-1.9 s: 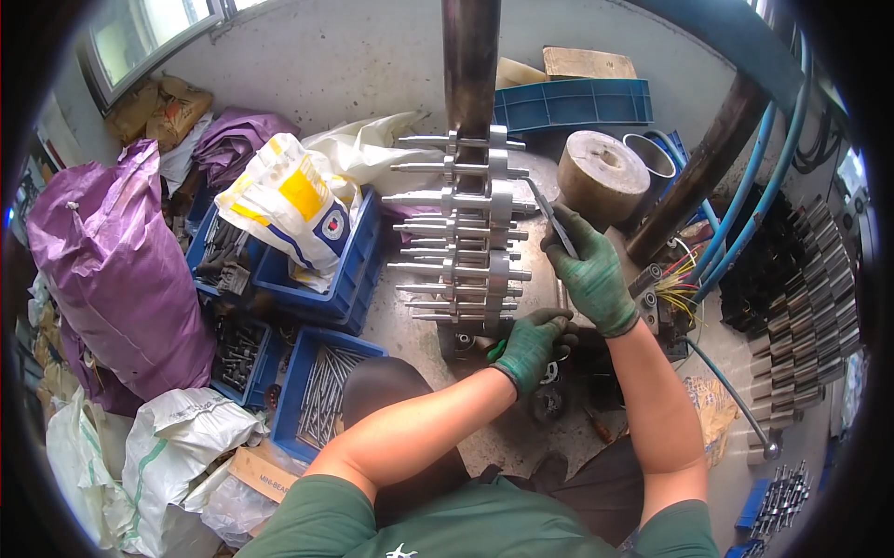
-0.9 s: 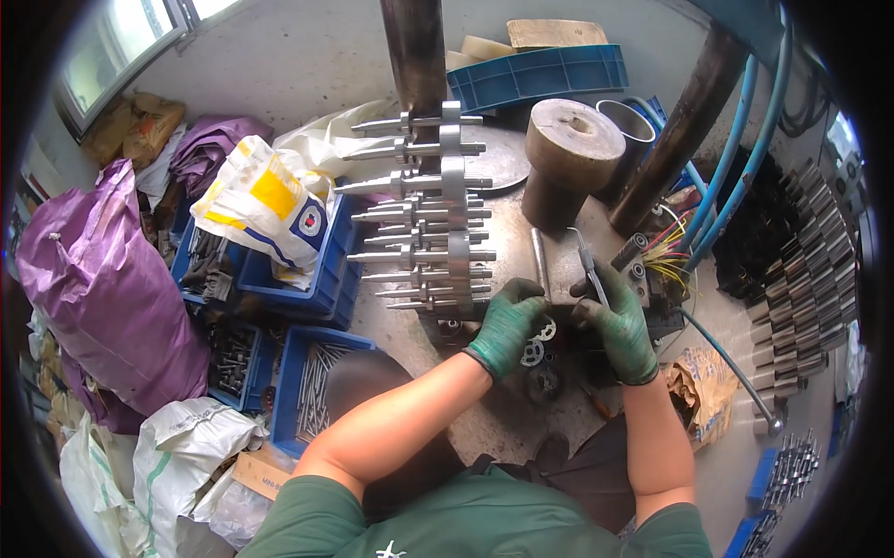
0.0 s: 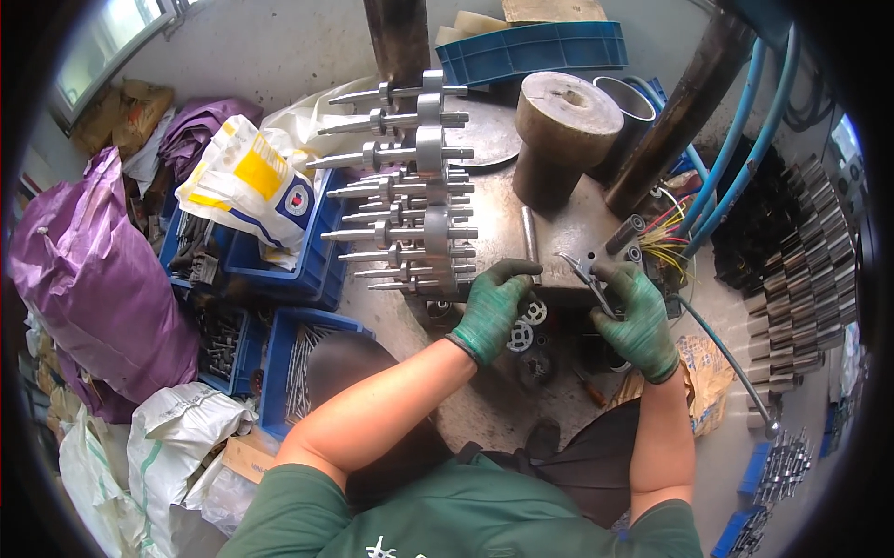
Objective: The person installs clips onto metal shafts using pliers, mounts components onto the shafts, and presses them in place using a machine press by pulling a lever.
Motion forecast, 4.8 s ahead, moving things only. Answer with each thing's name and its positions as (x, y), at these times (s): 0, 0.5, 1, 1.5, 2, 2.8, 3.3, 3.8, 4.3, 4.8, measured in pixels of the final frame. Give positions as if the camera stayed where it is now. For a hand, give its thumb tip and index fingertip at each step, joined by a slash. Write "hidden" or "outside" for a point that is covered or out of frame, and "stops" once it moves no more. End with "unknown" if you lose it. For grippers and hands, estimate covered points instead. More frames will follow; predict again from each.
bent-nose circlip pliers: (590, 282) (574, 295) (569, 293) (516, 221) (497, 204) (490, 205) (536, 221) (578, 278) (579, 276) (594, 269)
left hand: (529, 280)/(539, 270) (527, 279)/(531, 270) (523, 275)/(529, 270) (511, 283)/(524, 272) (511, 288)/(520, 282) (512, 283)/(517, 276) (523, 280)/(527, 277) (532, 278)/(539, 273) (540, 290)/(548, 290) (536, 287)/(547, 291)
right hand: (601, 318)/(596, 269) (601, 315)/(586, 283) (598, 315)/(578, 283) (511, 254)/(508, 225) (495, 228)/(494, 187) (486, 230)/(483, 183) (528, 259)/(527, 215) (560, 299)/(565, 279) (562, 295)/(569, 283) (563, 291)/(572, 275)

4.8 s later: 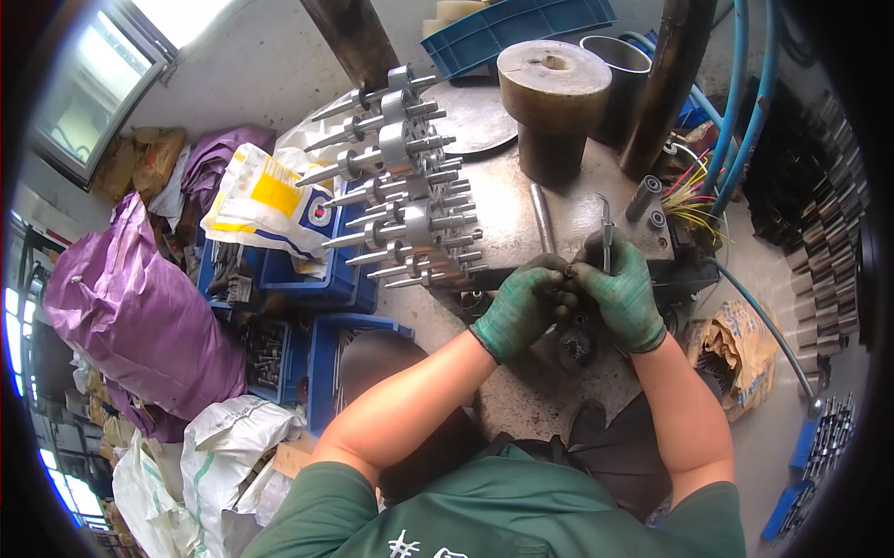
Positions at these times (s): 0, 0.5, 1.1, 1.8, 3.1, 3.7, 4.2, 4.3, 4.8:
bent-nose circlip pliers: (608, 240) (601, 237) (577, 246) (573, 255) (492, 202) (488, 204) (510, 192) (534, 190) (573, 247)
left hand: (552, 266)/(565, 270) (565, 269)/(571, 262) (536, 241)/(539, 241) (525, 241)/(531, 238) (525, 298)/(528, 275) (520, 279)/(524, 273) (521, 270)/(527, 258) (519, 269)/(530, 262) (544, 277)/(553, 269)
right hand: (578, 268)/(586, 250) (576, 266)/(585, 247) (606, 282)/(587, 227) (606, 276)/(582, 242) (494, 222)/(486, 189) (493, 225)/(487, 190) (507, 223)/(500, 202) (529, 224)/(519, 199) (564, 278)/(567, 249)

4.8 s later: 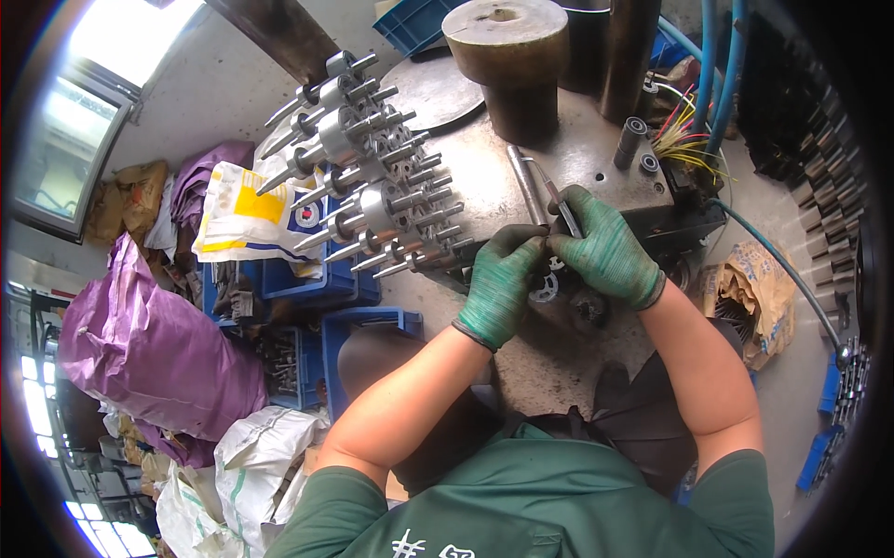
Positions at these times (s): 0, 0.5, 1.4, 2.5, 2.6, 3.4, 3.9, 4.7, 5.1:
bent-nose circlip pliers: (562, 206) (557, 220) (566, 198) (562, 206) (559, 196) (477, 181) (473, 184) stops
left hand: (536, 242)/(545, 232) (531, 242)/(539, 228) (522, 226)/(528, 224) (506, 229)/(514, 222) (506, 233)/(516, 224) (520, 271)/(519, 249) (501, 251)/(512, 239) (510, 266)/(514, 245) (512, 265)/(512, 233)
right hand: (556, 241)/(556, 209) (561, 245)/(555, 217) (564, 241)/(558, 183) (581, 235)/(558, 194) (576, 229)/(555, 187) (487, 209)/(476, 175) (481, 205)/(474, 177) (474, 209)/(475, 180) (471, 206)/(469, 182)

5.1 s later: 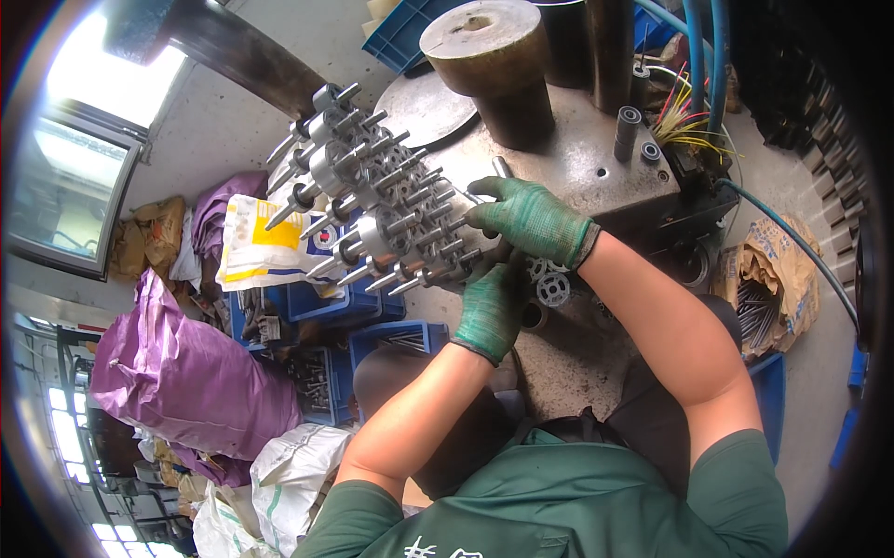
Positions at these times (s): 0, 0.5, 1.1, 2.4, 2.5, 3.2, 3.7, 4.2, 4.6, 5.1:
bent-nose circlip pliers: (474, 201) (558, 227) (560, 244) (480, 199) (479, 197) (475, 202) (494, 192) (584, 202) (581, 242) (567, 247)
slim steel tube: (501, 167) (501, 167) (501, 167) (501, 167) (501, 167) (501, 167) (477, 203) (477, 193) stops
left hand: (523, 270)/(521, 238) (513, 246)/(522, 242) (511, 246)/(515, 247) (497, 266)/(511, 254) (496, 265)/(513, 254) (502, 268)/(516, 247) (509, 265)/(523, 247) (519, 244)/(523, 235) (532, 240)/(533, 232) (522, 237)/(520, 236)
right hand: (472, 217)/(471, 193) (593, 253)/(565, 206) (593, 267)/(567, 226) (489, 213)/(494, 207) (490, 212)/(492, 208) (490, 218)/(490, 217) (497, 211)/(497, 184) (600, 257)/(583, 188) (612, 277)/(588, 220) (614, 274)/(576, 234)

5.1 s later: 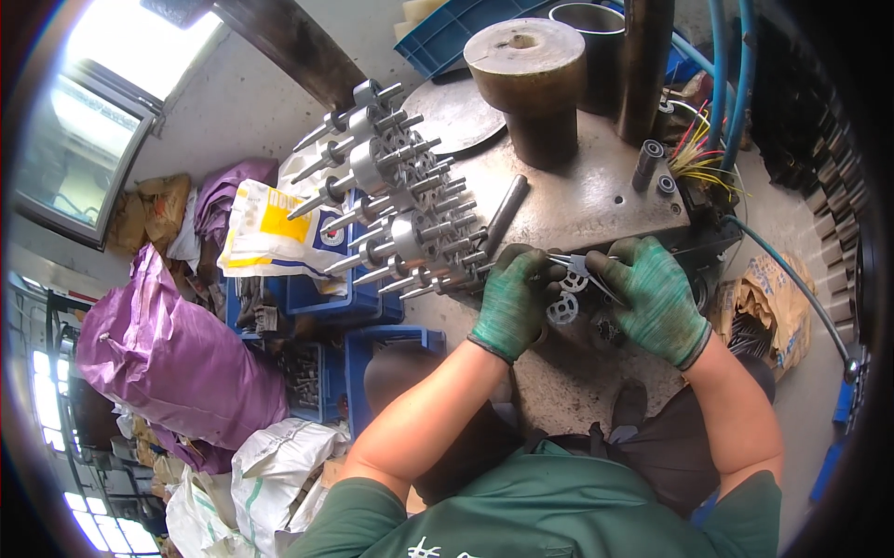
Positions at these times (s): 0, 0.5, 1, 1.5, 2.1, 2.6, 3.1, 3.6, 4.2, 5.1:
bent-nose circlip pliers: (583, 268) (585, 264) (555, 173) (472, 109) (479, 101) (473, 101) (473, 107) (486, 108) (467, 120) (605, 228)
left hand: (537, 254)/(535, 253) (540, 252)/(540, 251) (571, 269)/(574, 247) (574, 242)/(584, 237) (584, 242)/(593, 240) (587, 235)/(596, 239) (574, 235)/(584, 232) (572, 235)/(580, 233) (575, 234)/(581, 232) (545, 224)/(555, 225)
right hand: (623, 297)/(593, 257) (625, 290)/(597, 252) (580, 216)/(551, 168) (498, 151)/(471, 117) (508, 143)/(479, 104) (505, 140)/(474, 105) (498, 152)/(469, 110) (501, 151)/(474, 106) (481, 142)/(464, 130) (630, 267)/(614, 211)

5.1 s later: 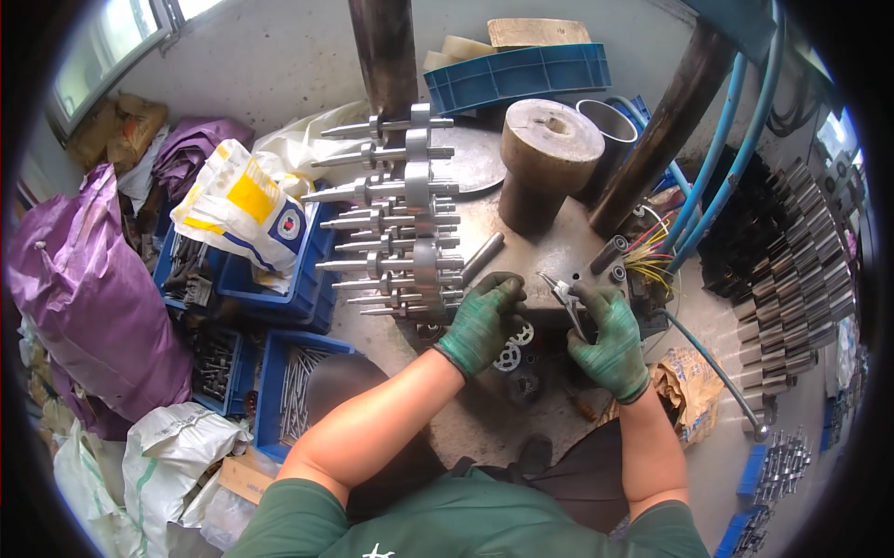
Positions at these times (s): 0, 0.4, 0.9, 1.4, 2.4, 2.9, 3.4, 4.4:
bent-nose circlip pliers: (566, 297) (560, 309) (552, 314) (552, 277) (474, 193) (466, 197) (533, 219) (551, 314)
left hand: (513, 280)/(520, 284) (510, 286)/(516, 287) (511, 289)/(511, 291) (509, 302)/(516, 289) (503, 294)/(511, 289) (506, 297)/(512, 289) stops
right hand: (578, 333)/(579, 285) (584, 339)/(572, 298) (580, 340)/(564, 306) (557, 310)/(546, 265) (484, 226)/(470, 190) (473, 222)/(458, 196) (532, 260)/(525, 219) (576, 340)/(561, 304)

